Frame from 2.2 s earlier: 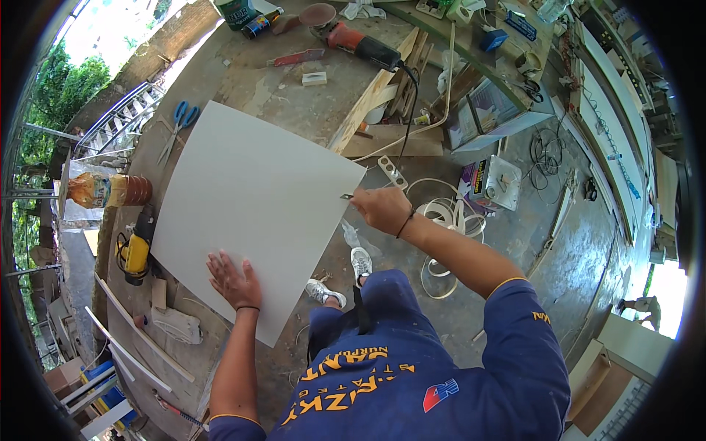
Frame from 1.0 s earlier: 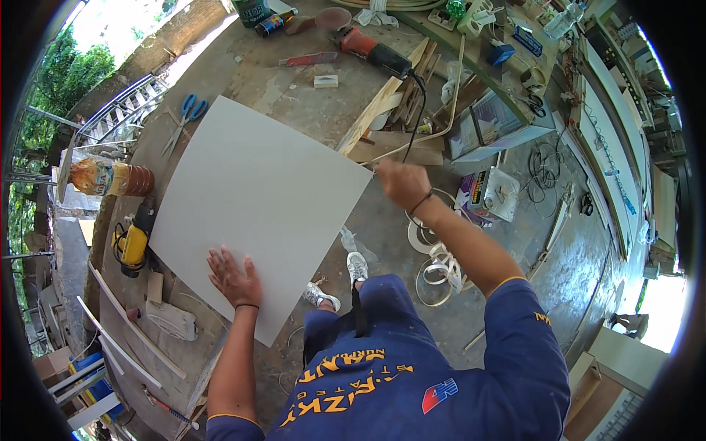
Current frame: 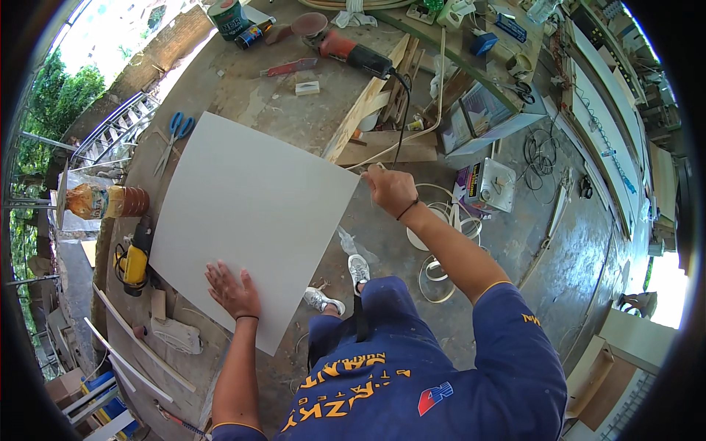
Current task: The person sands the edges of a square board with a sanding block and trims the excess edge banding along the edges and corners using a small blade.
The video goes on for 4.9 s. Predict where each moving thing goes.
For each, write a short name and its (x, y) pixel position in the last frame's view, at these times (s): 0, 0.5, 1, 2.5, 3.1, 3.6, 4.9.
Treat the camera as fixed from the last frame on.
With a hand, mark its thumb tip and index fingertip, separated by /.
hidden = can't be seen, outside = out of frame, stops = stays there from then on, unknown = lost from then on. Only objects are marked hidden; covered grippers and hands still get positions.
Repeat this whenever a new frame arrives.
small metal blade: (365, 171) (352, 186) (347, 197) (410, 201) (360, 168) (336, 231) (375, 166)
right hand: (364, 182)/(370, 184) (359, 194)/(365, 192) (356, 197)/(363, 197) (418, 203)/(413, 197) (369, 181)/(366, 173) (342, 240)/(335, 231) (379, 177)/(373, 165)

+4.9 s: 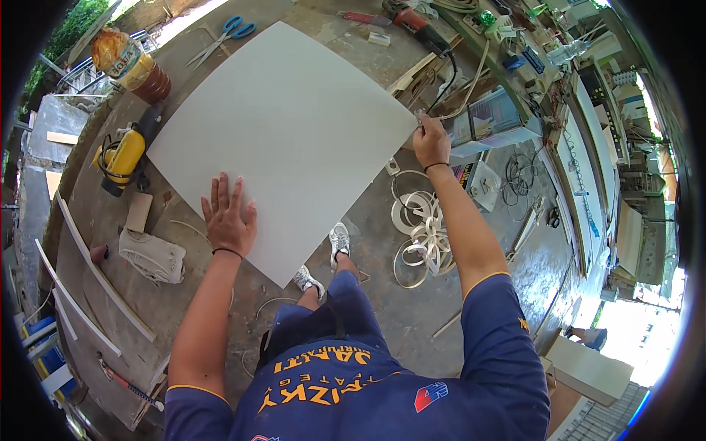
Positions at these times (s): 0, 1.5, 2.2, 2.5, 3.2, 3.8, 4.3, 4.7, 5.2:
small metal blade: (420, 119) (342, 202) (292, 258) (342, 205) (334, 215) (303, 249) (284, 277) (359, 184) (377, 166)
left hand: (249, 204)/(240, 178) (258, 192)/(245, 168) stops
right hand: (421, 130)/(419, 118) (349, 212)/(339, 202) (307, 271)/(291, 258) (350, 220)/(338, 199) (342, 230)/(330, 210) (314, 260)/(300, 246) (295, 287)/(281, 277) (365, 201)/(356, 186) (381, 181)/(375, 169)

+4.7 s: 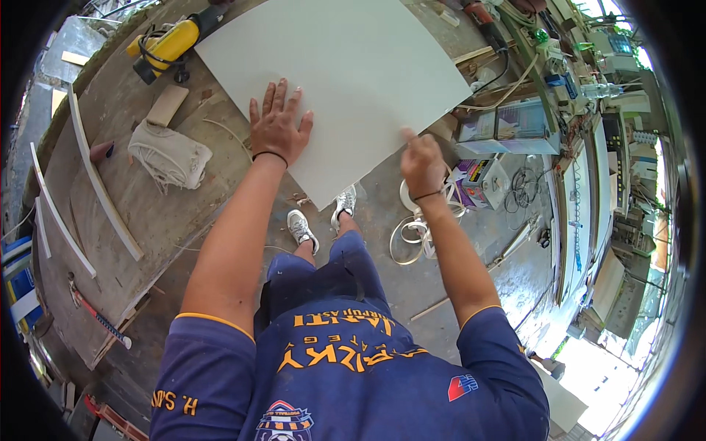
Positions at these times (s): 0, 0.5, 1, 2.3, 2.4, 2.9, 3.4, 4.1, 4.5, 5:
small metal blade: (406, 133) (424, 122) (399, 136) (363, 160) (409, 128) (363, 158) (341, 199) (442, 218) (466, 139) (413, 115)
left hand: (307, 112)/(297, 88) (302, 115)/(293, 91) (296, 117)/(288, 92) (293, 119)/(287, 94) (296, 117)/(290, 92) (300, 118)/(290, 93) (303, 115)/(293, 90) (427, 124)/(440, 102) (391, 165)/(404, 147) (300, 127)/(289, 98)
right hand: (408, 151)/(403, 134) (425, 137)/(422, 124) (409, 148)/(399, 134) (390, 163)/(375, 154) (416, 140)/(406, 128) (372, 172)/(361, 157) (350, 217)/(342, 202) (427, 222)/(432, 213) (464, 145)/(467, 136) (417, 132)/(419, 119)

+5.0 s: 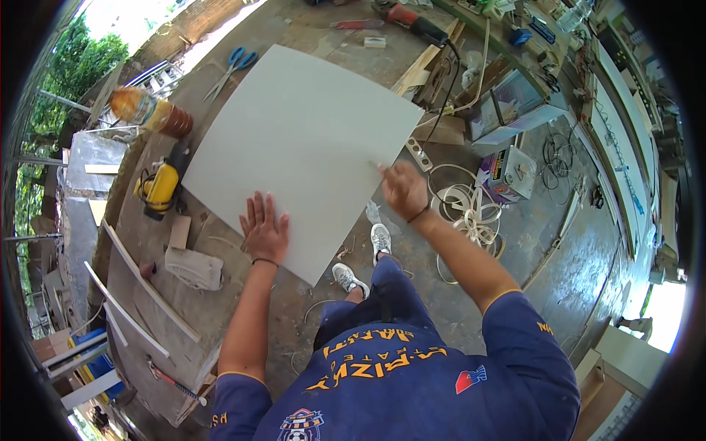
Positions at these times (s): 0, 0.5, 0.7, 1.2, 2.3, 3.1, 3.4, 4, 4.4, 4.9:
white square board: (300, 152) (300, 152) (300, 152) (300, 152) (300, 152) (300, 152) (290, 146) (281, 134) (241, 147) (154, 279)
small metal blade: (376, 165) (378, 163) (422, 109) (415, 114) hidden (422, 179) (409, 117) (424, 67) (437, 82) (302, 195)
right hand: (388, 179)/(381, 168) (385, 181)/(383, 170) (429, 119)/(426, 108) (419, 126)/(417, 114) (313, 319)/(299, 314) (422, 183)/(422, 180) (409, 114)/(408, 112) (425, 83)/(424, 81) (444, 83)/(436, 81) (314, 200)/(315, 200)

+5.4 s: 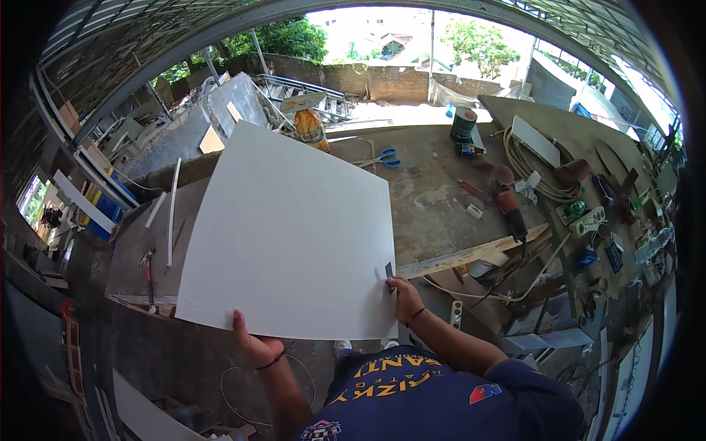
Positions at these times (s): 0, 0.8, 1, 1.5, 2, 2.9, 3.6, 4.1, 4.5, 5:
white square board: (296, 240) (372, 254) (372, 249) stops
small metal blade: (389, 272) (457, 242) (454, 236) (418, 240) (417, 223) stops
small pale sanding block: (474, 211) (474, 211) (474, 211) (474, 211) (474, 211) (490, 295) (482, 293) (482, 296) (483, 295) (437, 311)
left hand: (234, 314)/(236, 295) (342, 327)/(342, 319) (343, 324)/(348, 323) (304, 330)/(295, 331) (282, 347)/(285, 346) (327, 271)/(327, 251) (333, 272)/(333, 251) (332, 272)/(331, 250) (334, 272)/(333, 251) (338, 271)/(335, 250)
right hand: (388, 282)/(385, 282) (459, 248)/(458, 251) (456, 243)/(455, 247) (424, 248)/(423, 246) (469, 211)/(468, 202) (484, 299)/(491, 294) (490, 290)/(491, 292) (488, 294)/(489, 297) (490, 293)/(492, 297) (443, 310)/(445, 313)

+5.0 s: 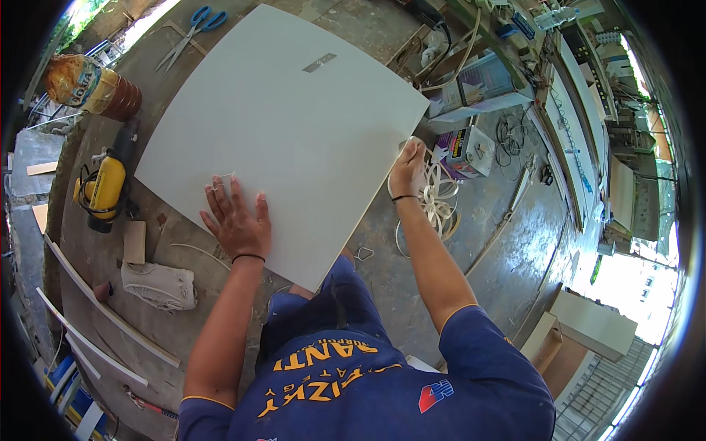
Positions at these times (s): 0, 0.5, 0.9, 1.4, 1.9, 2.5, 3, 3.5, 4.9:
small metal blade: (319, 63) (319, 63) (319, 63) (319, 63) (319, 63) (319, 63) (319, 63) (319, 63) (304, 61)
small pale sanding block: (410, 148) (347, 248) (341, 254) (330, 296) (363, 200) (339, 234) (304, 281) (371, 242) (361, 1)
thin curled edge banding strip: hidden (307, 190) (304, 190) (302, 189) (302, 189) (302, 189) (302, 189) (283, 181) hidden
left hand: (259, 196)/(232, 176) (258, 189)/(231, 171) (301, 219)/(281, 175) (302, 217)/(282, 174) (297, 190)/(272, 148) (298, 192)/(274, 148) unknown
right hand: (411, 141)/(410, 142) (344, 245)/(350, 233) (340, 250)/(346, 239) (326, 298)/(330, 285) (362, 193)/(368, 185) (335, 232)/(346, 221) (300, 282)/(306, 270) (363, 244)/(374, 226) (317, 55)/(314, 52)

